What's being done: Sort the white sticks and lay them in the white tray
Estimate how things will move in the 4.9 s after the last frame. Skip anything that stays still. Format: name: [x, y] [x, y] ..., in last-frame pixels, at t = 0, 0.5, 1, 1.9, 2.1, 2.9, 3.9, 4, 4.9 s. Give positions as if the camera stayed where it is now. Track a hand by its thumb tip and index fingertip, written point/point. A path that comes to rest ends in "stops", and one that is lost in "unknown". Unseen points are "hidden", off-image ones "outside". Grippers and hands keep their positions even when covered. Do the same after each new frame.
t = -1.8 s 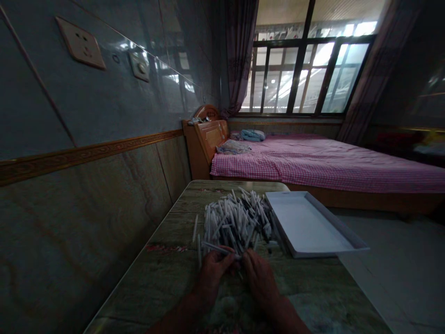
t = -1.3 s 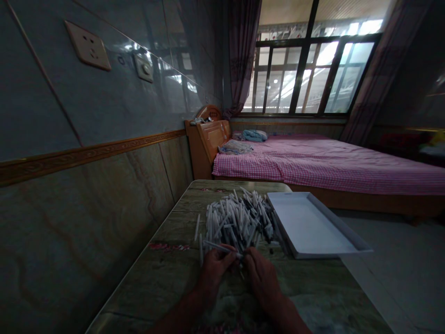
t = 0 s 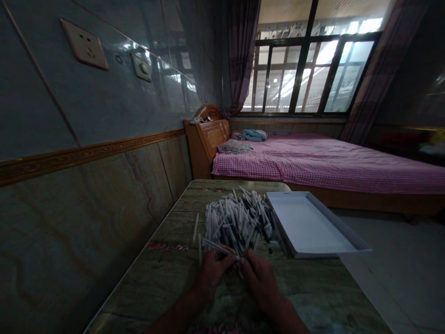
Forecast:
white pen with dark tip: [222, 250] [222, 251] [245, 231] [234, 240] [225, 244] [227, 245] [226, 245] [227, 247] [224, 251]
left hand: [239, 254]/[234, 255] [239, 258]/[236, 258] [231, 266]/[240, 264] [210, 231]/[207, 227] [209, 229]/[206, 229] [211, 232]/[207, 230] [214, 233]/[210, 232] stops
right hand: [241, 259]/[243, 271] [243, 257]/[242, 273] [260, 241]/[260, 257] [250, 249]/[251, 261] [245, 255]/[248, 266] [245, 255]/[247, 265] [245, 257]/[240, 255] [243, 257]/[242, 262] [236, 262]/[242, 277]

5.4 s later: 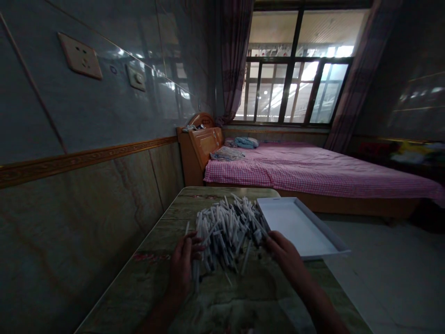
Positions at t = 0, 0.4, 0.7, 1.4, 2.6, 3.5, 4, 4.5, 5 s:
white pen with dark tip: [261, 228] [280, 233] [278, 237] [277, 242] hidden [275, 243] stops
white pen with dark tip: hidden hidden hidden hidden hidden [241, 238] [213, 259] [196, 245] [198, 244]
left hand: [193, 238]/[195, 235] [202, 240]/[201, 239] [202, 241]/[201, 239] [201, 243]/[202, 240] [206, 247]/[209, 245] [205, 246]/[208, 244] [220, 259]/[222, 256] [199, 238]/[203, 245] [204, 240]/[203, 244]
right hand: [267, 238]/[264, 245] [287, 236]/[284, 242] [283, 239]/[282, 243] [285, 242]/[281, 246] [265, 243]/[262, 241] [256, 252]/[249, 246] [232, 273]/[223, 264] [242, 262]/[236, 258] [242, 267]/[240, 267]

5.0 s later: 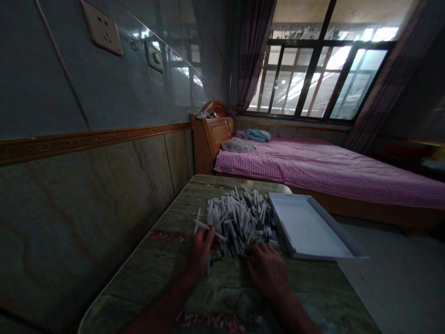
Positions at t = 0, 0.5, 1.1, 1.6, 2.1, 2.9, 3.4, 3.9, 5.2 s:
white pen with dark tip: [211, 230] [212, 231] [203, 228] [204, 228] [207, 227] [230, 250] [211, 239] [213, 237] [221, 236]
left hand: [217, 227]/[215, 230] [219, 228]/[217, 232] [208, 223]/[208, 227] [209, 224]/[208, 227] [214, 225]/[212, 229] [234, 245]/[232, 247] [204, 225]/[206, 223] [207, 226]/[207, 224] [227, 236]/[223, 235]
right hand: [251, 257]/[249, 256] [252, 256]/[252, 258] [251, 259]/[250, 264] [251, 264]/[249, 267] [253, 260]/[250, 265] [243, 267]/[248, 268] [235, 269]/[229, 271] [218, 265]/[213, 265] [241, 247]/[240, 246]

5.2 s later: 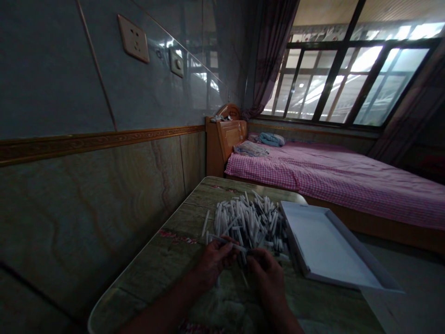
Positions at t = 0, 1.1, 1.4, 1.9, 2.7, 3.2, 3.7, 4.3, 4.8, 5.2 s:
white pen with dark tip: [228, 243] [229, 246] [231, 248] [231, 248] [231, 248] [231, 248] [232, 251] [257, 238] [272, 235] [284, 233]
left hand: [235, 244]/[231, 242] [238, 248]/[233, 247] [241, 250]/[235, 248] [239, 249]/[234, 248] [240, 249]/[234, 249] [239, 248]/[234, 250] [240, 251]/[235, 252] [230, 249]/[230, 244] [209, 234]/[213, 230] [228, 245]/[232, 245]
right hand: [249, 258]/[248, 255] [252, 258]/[249, 262] [254, 258]/[249, 268] [252, 259]/[250, 271] [251, 262]/[248, 272] [250, 264]/[249, 274] [249, 271]/[246, 277] [260, 255]/[253, 261] unknown

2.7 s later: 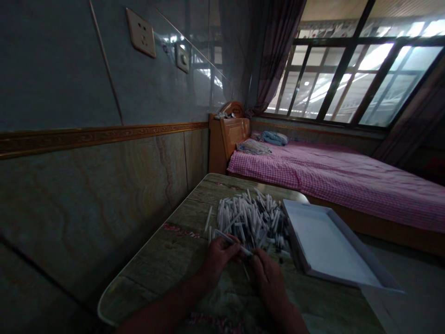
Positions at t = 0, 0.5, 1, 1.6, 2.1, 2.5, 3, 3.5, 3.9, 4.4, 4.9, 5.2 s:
white pen with dark tip: [234, 243] [233, 243] [234, 246] [259, 234] [274, 231] [286, 230] [276, 229] [277, 232] [270, 233] [267, 235] [266, 236] [254, 243]
left hand: [242, 244]/[237, 244] [242, 243]/[236, 244] [243, 246]/[237, 247] [233, 244]/[232, 238] [211, 228]/[216, 225] [230, 240]/[235, 240] [251, 260]/[254, 257] [216, 228]/[220, 226] [211, 236]/[212, 228] [212, 238]/[215, 234] [214, 228]/[215, 226] [228, 232]/[227, 229]
right hand: [252, 257]/[249, 266] [252, 259]/[251, 268] [251, 265]/[248, 271] [262, 250]/[255, 256] unknown

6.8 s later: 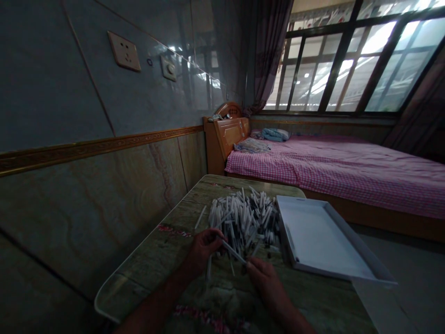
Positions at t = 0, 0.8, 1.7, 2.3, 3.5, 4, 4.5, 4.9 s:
white pen with dark tip: [233, 251] [301, 232] [294, 247] hidden hidden hidden hidden hidden
thin pen refill: [232, 268] [232, 268] [232, 268] [232, 268] [242, 268] [244, 265] [239, 267] [240, 267]
left hand: [223, 239]/[222, 238] [182, 217]/[184, 212] [188, 218]/[190, 214] [197, 226]/[199, 220] [203, 219]/[202, 217] [199, 216]/[199, 219] stops
right hand: [244, 262]/[244, 277] [310, 243]/[306, 246] [299, 245]/[297, 245] [264, 249]/[259, 244] [258, 281]/[249, 275] [252, 279]/[250, 280] [247, 280]/[246, 276] [247, 280]/[246, 277]

